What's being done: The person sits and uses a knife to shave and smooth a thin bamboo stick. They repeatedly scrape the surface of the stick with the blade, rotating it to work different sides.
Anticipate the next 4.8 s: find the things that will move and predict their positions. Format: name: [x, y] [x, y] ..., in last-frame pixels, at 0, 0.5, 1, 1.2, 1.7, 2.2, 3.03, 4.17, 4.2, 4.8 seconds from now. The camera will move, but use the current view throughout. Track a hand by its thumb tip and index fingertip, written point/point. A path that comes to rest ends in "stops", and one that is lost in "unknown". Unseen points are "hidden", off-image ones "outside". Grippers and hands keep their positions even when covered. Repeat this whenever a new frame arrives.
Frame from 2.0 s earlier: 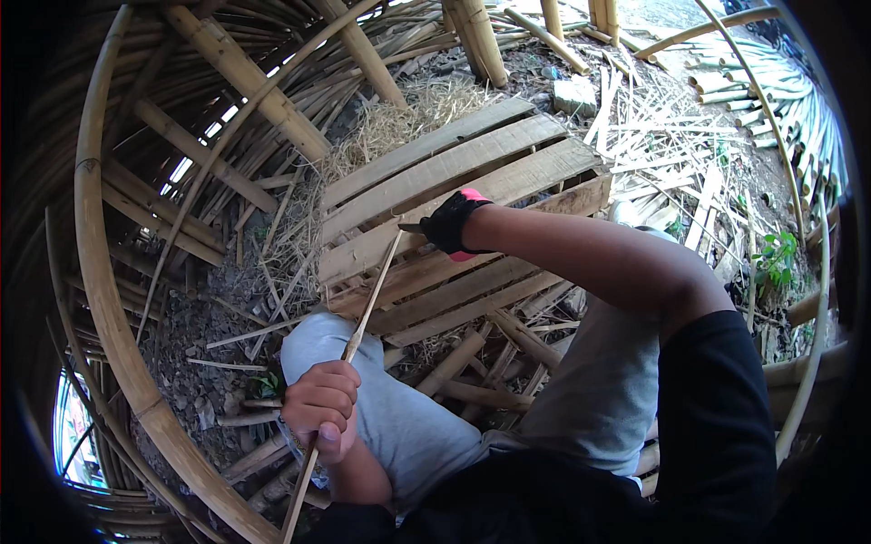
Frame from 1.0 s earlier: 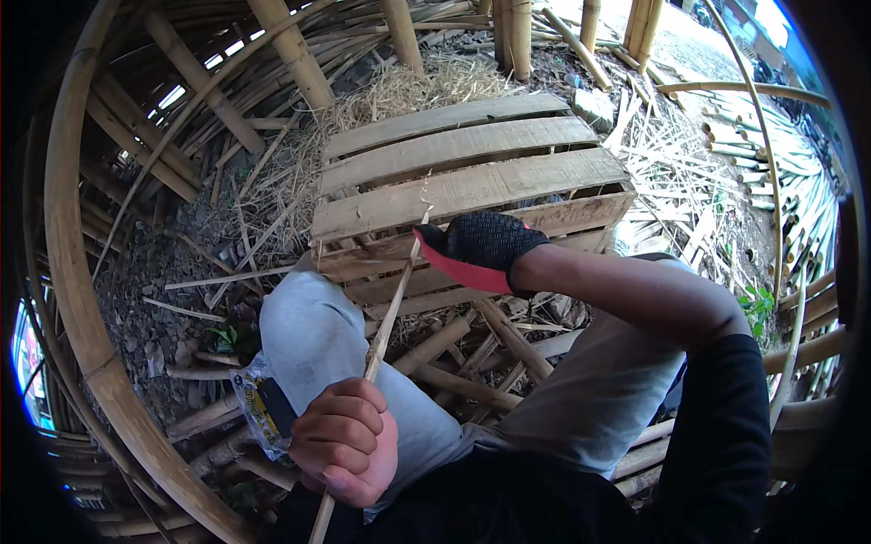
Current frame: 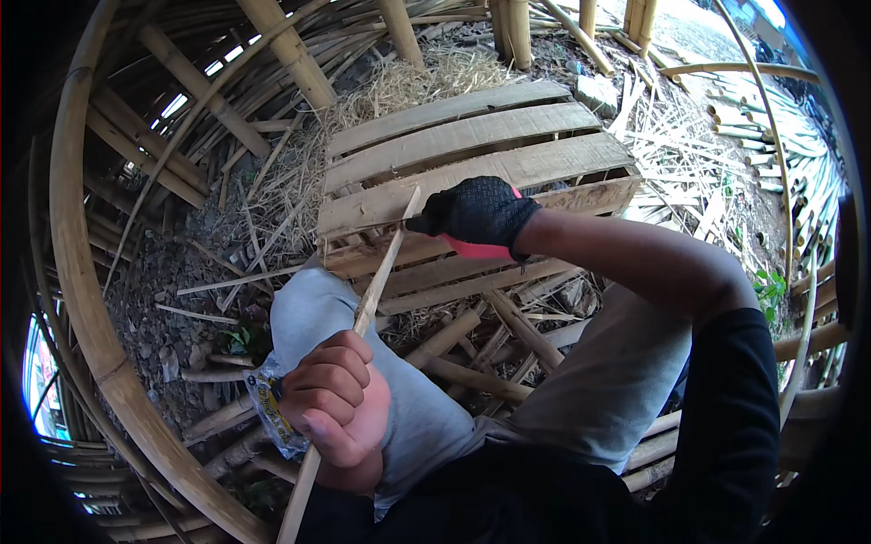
thin pointed bamboo stick: [363, 318] [362, 320] [363, 327] [359, 328] [345, 333] [334, 338] [349, 335] [369, 344] [369, 345] [366, 287]
small knife with pink handle: [404, 222] [434, 158] [417, 177] [425, 176] [425, 181] [423, 177] [461, 130] [403, 267] [406, 266] [424, 218]
left hand: [315, 420]/[343, 419] [337, 419]/[349, 419] [355, 438]/[351, 423] [349, 439]/[350, 424] [333, 441]/[339, 425] [309, 451]/[322, 438] [314, 452]/[330, 440] [357, 453]/[369, 435] [357, 453]/[369, 435] [332, 409]/[340, 396]
right hand: [439, 222]/[429, 217] [448, 162]/[460, 163] [431, 174]/[448, 171] [438, 170]/[457, 163] [433, 170]/[452, 166] [430, 176]/[453, 166] [470, 133]/[491, 133] [428, 268]/[413, 261] [432, 259]/[420, 253] [454, 226]/[435, 221]

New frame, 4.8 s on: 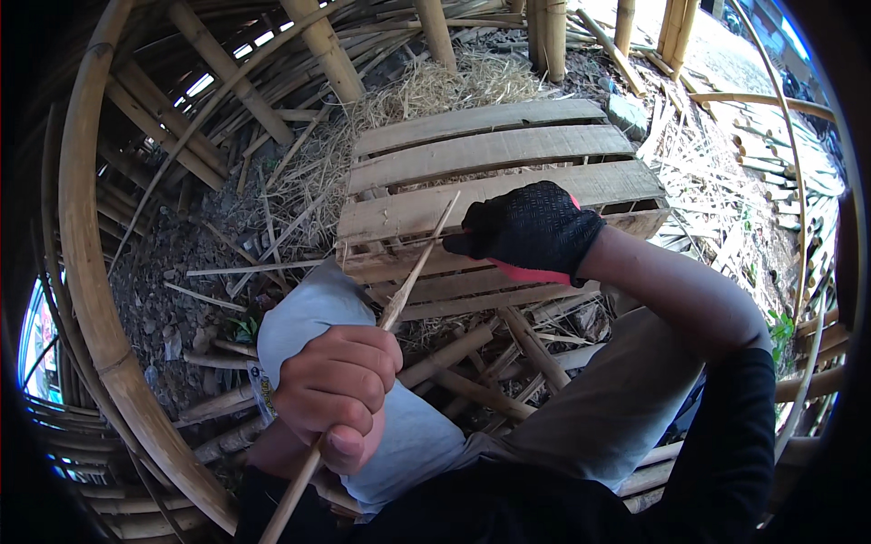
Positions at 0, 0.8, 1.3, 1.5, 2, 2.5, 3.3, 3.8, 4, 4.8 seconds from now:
thin pointed bamboo stick: [389, 318] [434, 272] [419, 288] [416, 284] [387, 278] [393, 283] [384, 279] [407, 285] [408, 292] [409, 292]
small knife with pink handle: [446, 237] [467, 212] [477, 204] [481, 201] [475, 189] [473, 192] [471, 197] [455, 219] [455, 222] [456, 232]
left hand: [351, 447]/[352, 421] [409, 354]/[393, 362] [385, 381]/[379, 384] [374, 368]/[370, 379] [308, 343]/[330, 370] [321, 352]/[338, 382] [303, 341]/[326, 368] [360, 364]/[359, 381] [374, 376]/[367, 387] [389, 390]/[372, 391]
right hand: [477, 248]/[458, 240] [501, 220]/[499, 220] [493, 226]/[494, 221] [488, 222]/[491, 219] [485, 220]/[492, 223] [488, 218]/[477, 210] [498, 197]/[498, 196] [478, 241]/[466, 235] [482, 259]/[454, 251] [478, 249]/[474, 240]

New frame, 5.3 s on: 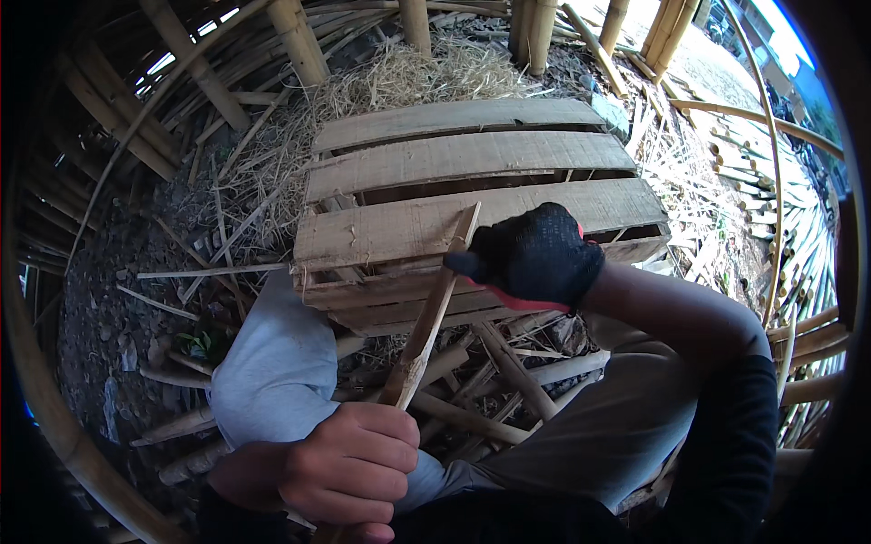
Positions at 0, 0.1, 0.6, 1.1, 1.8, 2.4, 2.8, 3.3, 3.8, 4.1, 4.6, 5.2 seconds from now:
thin pointed bamboo stick: [401, 385] [400, 377] [394, 382] [383, 375] [360, 379] [309, 361] [322, 353] [398, 368] [477, 378] [488, 381] [442, 375] [448, 390]
small knife with pink handle: [441, 256] [449, 223] [465, 211] [494, 172] [496, 205] [533, 163] [551, 127] [574, 145] [610, 153] [606, 150] [565, 180] [604, 194]
left hand: [398, 533]/[360, 494] [402, 532]/[359, 490] [386, 543]/[351, 499] [362, 527]/[342, 493] [263, 534]/[299, 512] [222, 516]/[267, 501] [247, 515]/[284, 489] outside/[331, 505] [471, 543]/[413, 499] [497, 532]/[431, 503] [468, 540]/[407, 505] outside/[420, 513]
right hand: [462, 265]/[486, 262] [464, 254]/[475, 248] [483, 225]/[477, 211] [512, 189]/[532, 196] [502, 227]/[491, 222] [526, 183]/[530, 176] [518, 150]/[516, 136] [517, 139]/[516, 165] [513, 133]/[504, 165] [524, 131]/[514, 159] [529, 167]/[554, 180] [527, 153]/[500, 129]

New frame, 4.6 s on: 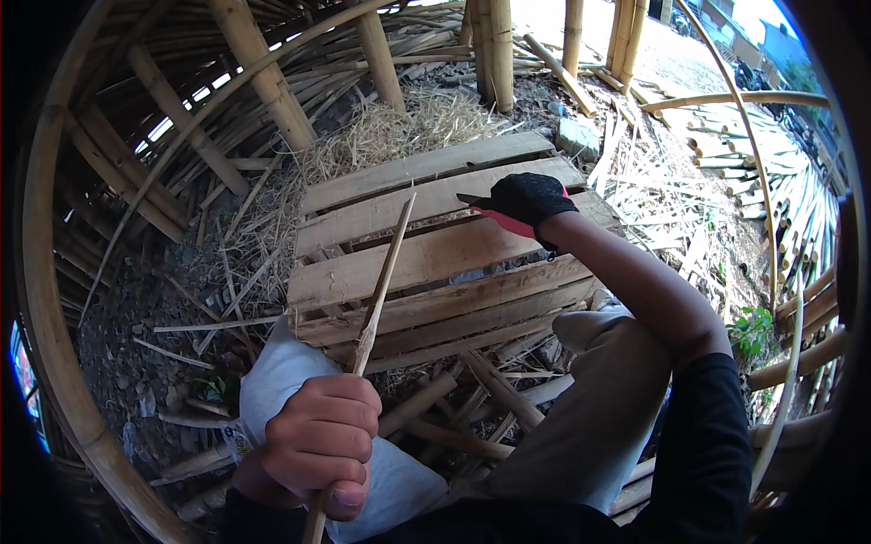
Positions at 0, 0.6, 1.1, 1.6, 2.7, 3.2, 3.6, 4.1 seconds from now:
thin pointed bamboo stick: [359, 358] [373, 375] [405, 384] [399, 389] [351, 391] [346, 373] [363, 378] [348, 372]
small knife with pink handle: [476, 208] [471, 213] [471, 213] [471, 213] [471, 213] [461, 197] [360, 275] [348, 259]
left hand: [372, 482]/[349, 469] [398, 504]/[364, 482] [435, 506]/[394, 487] [421, 532]/[373, 499] [389, 521]/[350, 498] [351, 475]/[346, 469] [341, 468]/[338, 465] [322, 457]/[329, 462]
right hand: [476, 201]/[507, 208] [462, 190]/[443, 174] [451, 206]/[440, 197] [448, 187]/[447, 156] [488, 201]/[507, 185] [494, 208]/[497, 208] [427, 272]/[419, 267] [459, 261]/[445, 249]

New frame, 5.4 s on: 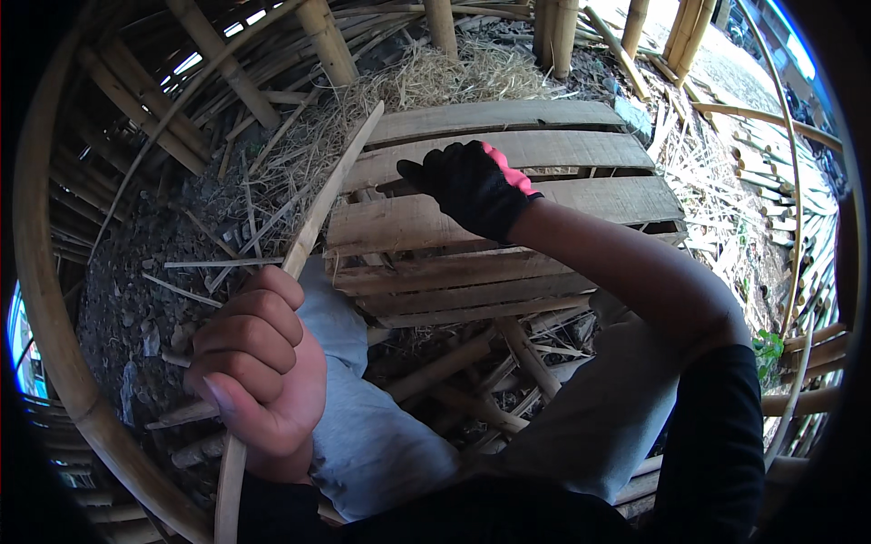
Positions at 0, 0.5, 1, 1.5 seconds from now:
small knife with pink handle: [406, 178] [409, 175] [405, 176] [381, 187]
left hand: [202, 378]/[263, 393] [222, 371]/[270, 386] [229, 359]/[267, 381] [235, 362]/[272, 387]
right hand: [443, 185]/[414, 166] [435, 170]/[426, 165] [442, 173]/[428, 173] [415, 188]/[390, 176]

